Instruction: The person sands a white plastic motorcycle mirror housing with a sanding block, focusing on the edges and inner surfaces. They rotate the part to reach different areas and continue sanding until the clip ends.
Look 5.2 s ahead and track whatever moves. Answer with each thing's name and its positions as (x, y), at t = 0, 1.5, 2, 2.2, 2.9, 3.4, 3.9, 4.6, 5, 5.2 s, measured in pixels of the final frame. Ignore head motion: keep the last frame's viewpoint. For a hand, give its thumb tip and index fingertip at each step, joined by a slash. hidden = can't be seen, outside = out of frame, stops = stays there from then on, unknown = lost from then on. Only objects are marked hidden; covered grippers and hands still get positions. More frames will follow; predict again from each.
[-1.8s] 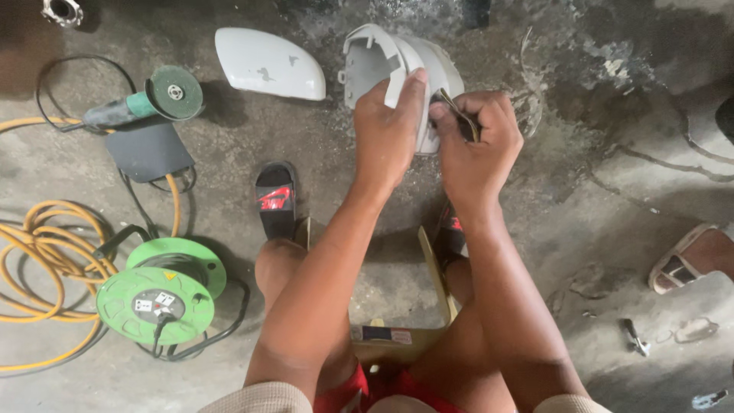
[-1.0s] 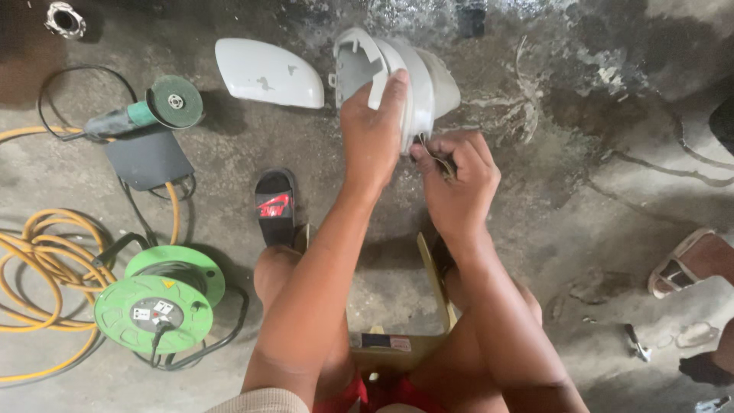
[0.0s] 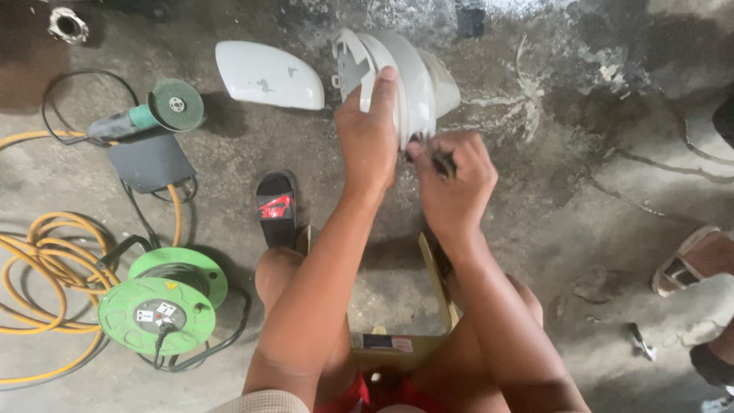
white-grey plastic mirror housing: (388, 80) (386, 77) (391, 80) (398, 89) (410, 78) (330, 68) (332, 80) (391, 80) (423, 99) (408, 81)
black sanding block: (436, 158) (436, 152) (439, 151) (450, 127) (462, 131) (431, 78) (419, 75) (410, 117) (476, 76) (437, 128)
left hand: (387, 77)/(399, 75) (397, 78)/(404, 73) (402, 81)/(408, 80) (402, 82)/(412, 88) (390, 76)/(406, 70) (289, 54)/(296, 39) (287, 71)/(302, 59) (360, 65)/(400, 65) (412, 76)/(437, 82) (367, 66)/(396, 56)
right hand: (415, 139)/(435, 144) (412, 142)/(428, 140) (416, 134)/(433, 135) (420, 131)/(439, 133) (443, 124)/(456, 134) (430, 71)/(435, 62) (402, 60)/(404, 56) (408, 141)/(408, 112) (487, 79)/(481, 56) (441, 140)/(447, 123)

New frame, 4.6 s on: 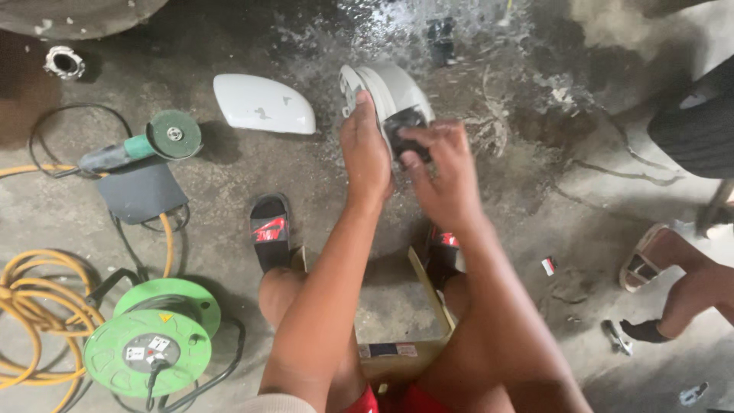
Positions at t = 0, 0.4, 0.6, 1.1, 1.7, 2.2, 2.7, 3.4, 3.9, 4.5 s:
white-grey plastic mirror housing: (385, 103) (414, 118) (400, 104) (391, 105) (407, 98) (437, 106) (421, 119) (424, 113) (407, 103) (406, 89)
black sanding block: (406, 133) (457, 98) (430, 142) (443, 116) (463, 114) (485, 108) (475, 76) (493, 91) (456, 99) (539, 95)
left hand: (358, 91)/(392, 91) (404, 99)/(425, 104) (364, 92)/(388, 83) (351, 94)/(377, 84) (385, 98)/(410, 117) (380, 121)/(401, 124) (392, 149)/(398, 131) (365, 128)/(381, 104) (343, 107)/(364, 92) (328, 102)/(354, 84)
right hand: (405, 155)/(404, 129) (467, 100)/(460, 81) (435, 152)/(438, 137) (443, 125)/(448, 116) (461, 119)/(468, 119) (498, 92)/(494, 84) (481, 101)/(471, 88) (499, 93)/(496, 85) (467, 105)/(464, 96) (548, 120)/(545, 90)

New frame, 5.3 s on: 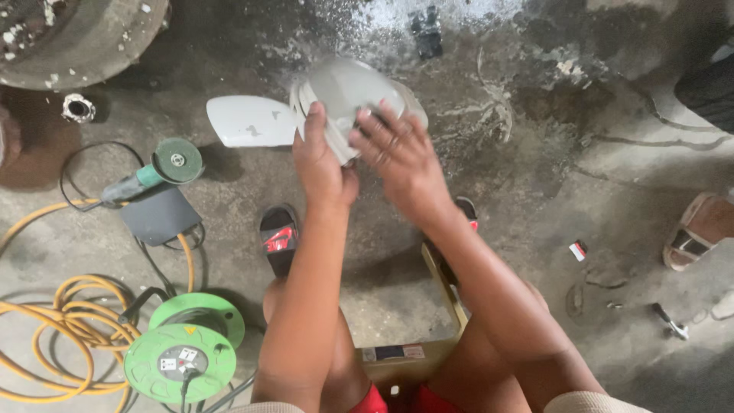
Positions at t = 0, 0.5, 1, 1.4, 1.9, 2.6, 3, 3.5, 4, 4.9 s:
white-grey plastic mirror housing: (347, 103) (363, 118) (324, 119) (334, 126) (325, 124) (325, 126) (316, 122) (326, 124) stops
black sanding block: hidden hidden (388, 108) (396, 107) (393, 123) (388, 110) (378, 125) (378, 110) (383, 116) (384, 124)
left hand: (314, 108)/(323, 91) (362, 112)/(363, 98) (358, 110)/(346, 102) (368, 110)/(356, 100) (361, 112)/(348, 104) (354, 115)/(341, 105) (351, 117)/(344, 106) (346, 112)/(334, 103) (346, 115)/(329, 109) (346, 114)/(332, 101)
right hand: (384, 153)/(356, 129) (425, 129)/(404, 87) (415, 139)/(392, 100) (417, 143)/(397, 104) (416, 149)/(392, 109) (410, 148)/(388, 112) (413, 152)/(387, 114) (407, 152)/(381, 114) stops

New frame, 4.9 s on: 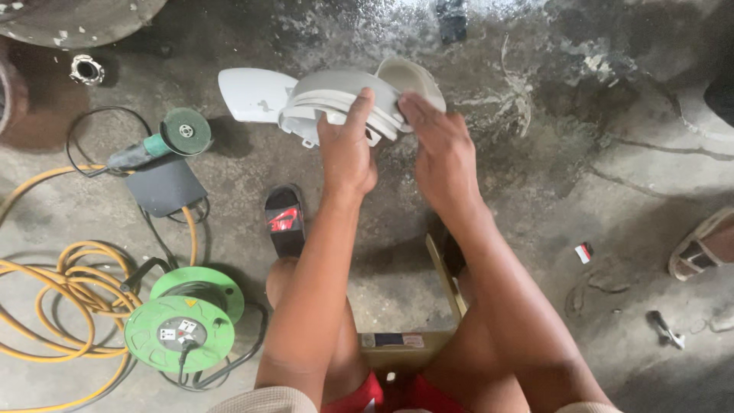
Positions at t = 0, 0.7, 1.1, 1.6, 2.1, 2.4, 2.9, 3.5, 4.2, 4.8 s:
white-grey plastic mirror housing: (345, 107) (382, 68) (360, 65) (344, 72) (336, 78) (323, 71) (335, 76) (330, 77) (338, 68) (329, 65)
black sanding block: (404, 108) (449, 132) (442, 128) (434, 129) (444, 106) (427, 107) (420, 130) (421, 125) (445, 106) (436, 107)
left hand: (364, 95)/(350, 81) (384, 110)/(371, 62) (396, 115)/(388, 85) (401, 115)/(390, 97) (409, 118)/(395, 99) (389, 114)/(374, 95) (385, 124)/(358, 94) (383, 123)/(352, 94) (398, 123)/(379, 94) (389, 120)/(373, 92)
right hand: (427, 138)/(400, 102) (457, 129)/(461, 121) (438, 122)/(448, 120) (438, 114)/(441, 119) (443, 102)/(432, 102) (424, 106)/(418, 106) (424, 108)/(419, 105) (419, 104)/(424, 110) (430, 102)/(430, 109) (420, 99)/(424, 111)

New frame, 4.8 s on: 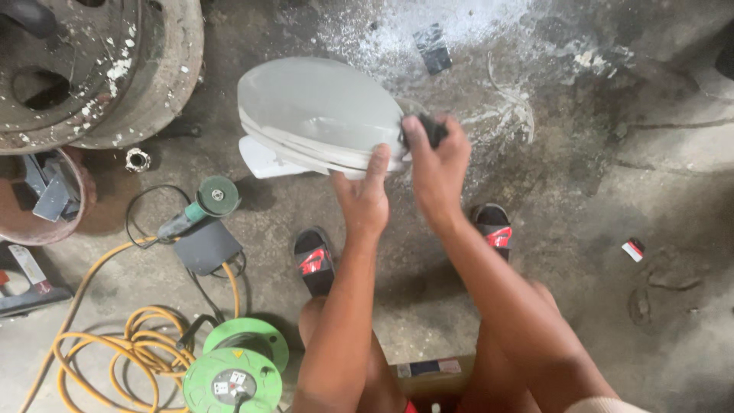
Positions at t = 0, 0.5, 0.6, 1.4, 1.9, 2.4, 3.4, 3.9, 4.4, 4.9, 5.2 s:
white-grey plastic mirror housing: (322, 115) (329, 122) (327, 116) (340, 112) (326, 111) (333, 113) (339, 121) (334, 127) (330, 122) (334, 126) (335, 119)
black sanding block: (423, 131) (425, 127) (421, 135) (428, 141) (414, 140) (426, 146) (418, 158) (416, 167) (424, 151) (424, 141) (427, 144)
left hand: (383, 151)/(365, 129) (380, 150)/(359, 129) (381, 151)/(363, 129) (358, 146)/(338, 112) (361, 146)/(342, 120) (357, 144)/(341, 114) (368, 147)/(353, 124) (368, 149)/(351, 132) (378, 148)/(368, 130) (376, 147)/(356, 129) (380, 145)/(370, 130)
right hand: (407, 127)/(414, 136) (404, 128)/(412, 137) (405, 129)/(412, 137) (435, 131)/(442, 134) (404, 146)/(420, 100) (433, 128)/(431, 113) (410, 136)/(415, 136) (407, 138)/(415, 138) (415, 130)/(418, 131) (407, 136)/(414, 140) (411, 136)/(420, 134)

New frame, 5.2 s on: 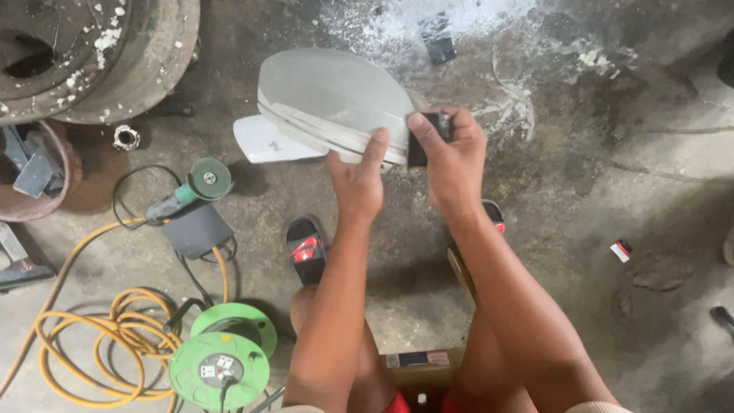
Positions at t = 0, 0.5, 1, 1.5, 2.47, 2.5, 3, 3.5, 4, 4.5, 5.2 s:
white-grey plastic mirror housing: (335, 107) (334, 105) (331, 102) (351, 98) (354, 117) (355, 117) (357, 115) (343, 113) (335, 112) (327, 107) (331, 101)
black sanding block: (428, 138) (423, 150) (420, 158) (453, 117) (413, 157) (411, 158) (421, 153) (417, 146) (410, 152) (408, 155) (415, 146)
left hand: (380, 136)/(370, 119) (380, 137)/(366, 117) (382, 139)/(369, 120) (390, 142)/(370, 111) (363, 124)/(361, 110) (363, 122)/(363, 109) (362, 114)/(370, 106) (363, 114)/(369, 104) (353, 115)/(353, 102) (353, 114)/(355, 100) (365, 116)/(371, 109)
right hand: (413, 129)/(421, 127) (415, 130)/(420, 130) (415, 125)/(419, 125) (448, 94)/(451, 99) (396, 139)/(409, 136) (395, 139)/(408, 136) (396, 154)/(405, 145) (392, 149)/(398, 146) (383, 155)/(391, 151) (380, 154)/(388, 150) (388, 149)/(396, 147)

